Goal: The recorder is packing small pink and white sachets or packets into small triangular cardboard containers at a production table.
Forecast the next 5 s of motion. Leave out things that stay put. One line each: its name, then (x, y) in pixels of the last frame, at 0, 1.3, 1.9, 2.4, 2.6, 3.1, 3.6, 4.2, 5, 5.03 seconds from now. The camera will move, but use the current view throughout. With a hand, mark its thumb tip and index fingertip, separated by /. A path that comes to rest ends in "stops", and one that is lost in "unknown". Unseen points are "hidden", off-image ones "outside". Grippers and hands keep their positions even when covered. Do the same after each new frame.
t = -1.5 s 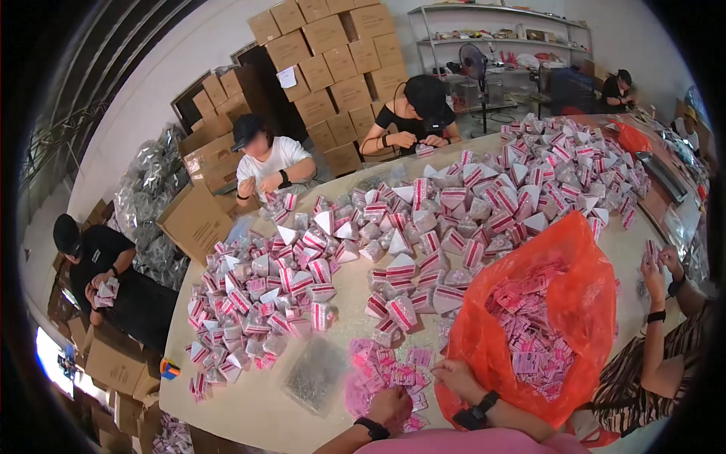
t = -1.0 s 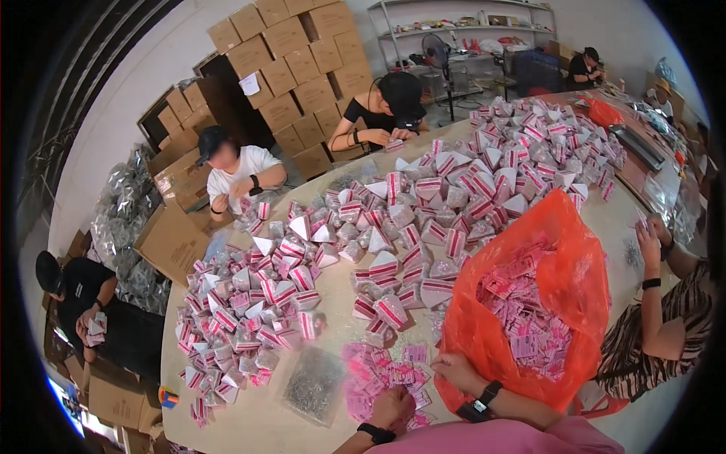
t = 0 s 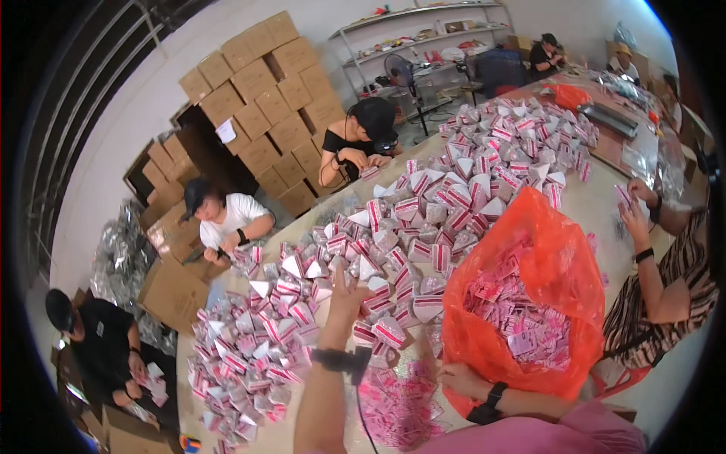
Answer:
triangular packet with pink-striped card: (383, 354) (383, 354) (383, 354) (383, 354) (383, 354) (388, 351) (395, 367) (369, 369) (370, 375) (371, 375)
left hand: (370, 291)/(340, 265) (423, 389)/(409, 375) (422, 396)/(421, 403) (418, 390)/(420, 398) (404, 380)/(399, 381) (395, 358)/(379, 350) (388, 380)/(391, 372) (383, 380)/(357, 363) (392, 386)/(358, 369) (391, 386)/(358, 369)
right hand: (440, 377)/(441, 382) (424, 383)/(428, 386) (428, 397)/(427, 398) (436, 389)/(437, 393) (442, 379)/(442, 385) (445, 377)/(445, 381) (446, 376)/(447, 380) (412, 376)/(407, 373) (403, 384)/(399, 379) (403, 384)/(401, 380)

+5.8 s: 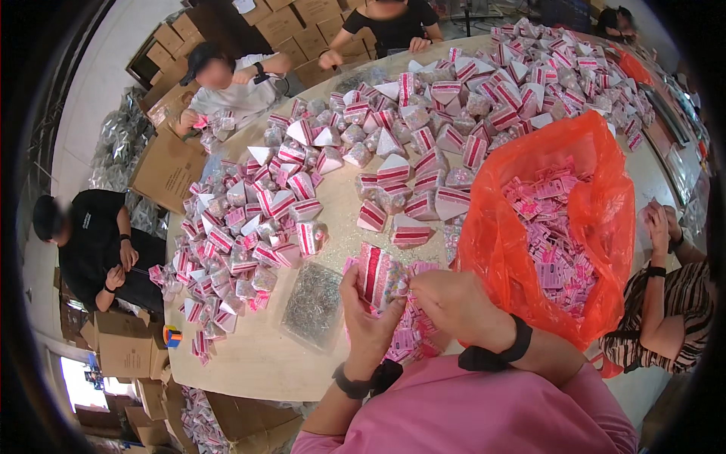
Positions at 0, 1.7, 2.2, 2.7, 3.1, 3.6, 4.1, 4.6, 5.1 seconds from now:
left hand: (402, 299)/(359, 265) (408, 326)/(412, 322) (410, 325)/(413, 320) (410, 336)/(411, 329) (417, 312)/(416, 308) (426, 280)/(423, 269) (321, 309)/(312, 304) (313, 302)/(311, 305) (306, 306)/(308, 298)
right hand: (420, 294)/(417, 289) (435, 302)/(432, 305) (436, 302)/(433, 305) stops

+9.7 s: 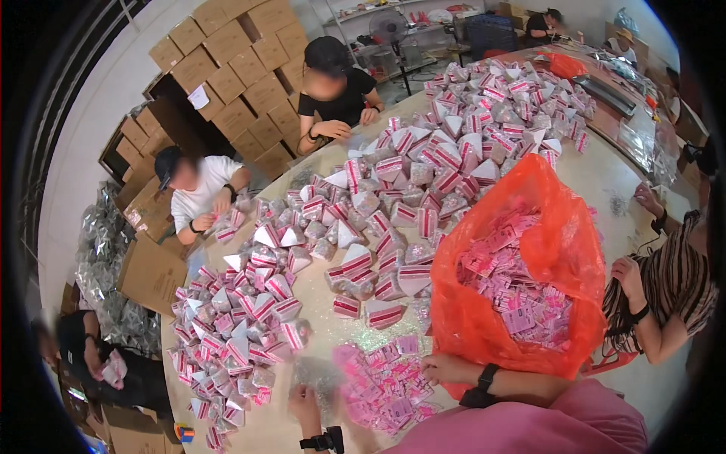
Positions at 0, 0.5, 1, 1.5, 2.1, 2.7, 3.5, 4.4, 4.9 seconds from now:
small pink paper tag: hidden hidden hidden hidden hidden (410, 342) (412, 367) (402, 374) (399, 385)
left hand: (310, 392)/(308, 390) (347, 388)/(345, 388) (401, 390)/(398, 388) (403, 393)/(401, 391) (378, 344)/(377, 339) (407, 344)/(404, 339) (416, 366)/(418, 366) (401, 374)/(398, 373) (405, 388)/(403, 379)
right hand: (425, 373)/(423, 375) (410, 375)/(408, 376) (405, 376)/(402, 377) (413, 369)/(414, 371) (436, 349)/(436, 351) (436, 349)/(436, 352) (418, 355)/(418, 357) (405, 366)/(402, 370) (407, 380)/(409, 384)

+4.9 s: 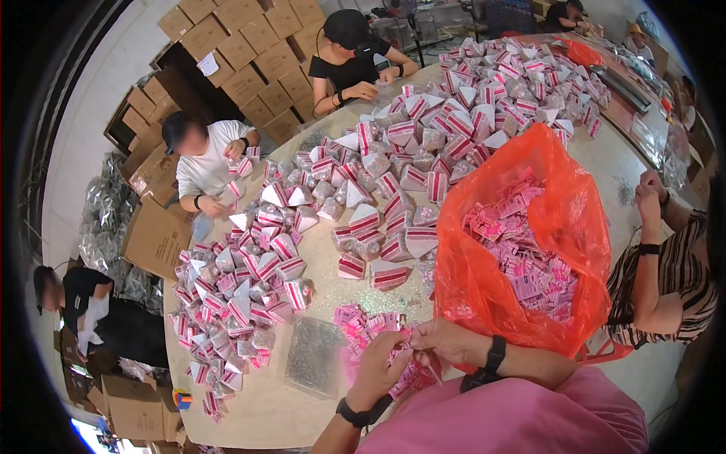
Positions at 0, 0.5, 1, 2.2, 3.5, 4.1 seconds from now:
triangular packet with pink-striped card: (389, 276) (389, 276) (389, 276) (389, 273) (374, 327) (374, 340)
left hand: (408, 350)/(406, 341) (399, 340)/(400, 350) (395, 340)/(399, 351) (383, 284)/(383, 260) (370, 334)/(374, 316) (373, 348)/(373, 330)
right hand: (411, 342)/(412, 347) (405, 348)/(406, 344) (413, 352)/(410, 347) (438, 305)/(435, 311) stops

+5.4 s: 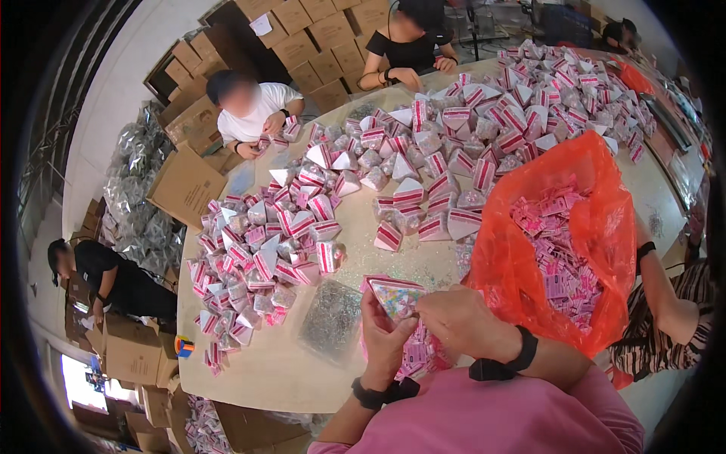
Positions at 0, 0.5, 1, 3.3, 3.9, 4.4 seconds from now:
left hand: (418, 318)/(379, 283) (422, 318)/(377, 284) (415, 321)/(374, 285) (407, 325)/(402, 314) (347, 322)/(342, 320) (337, 319)/(332, 321)
right hand: (427, 318)/(423, 314) (429, 316)/(431, 315) (431, 318)/(434, 316) (452, 313)/(451, 314) stops

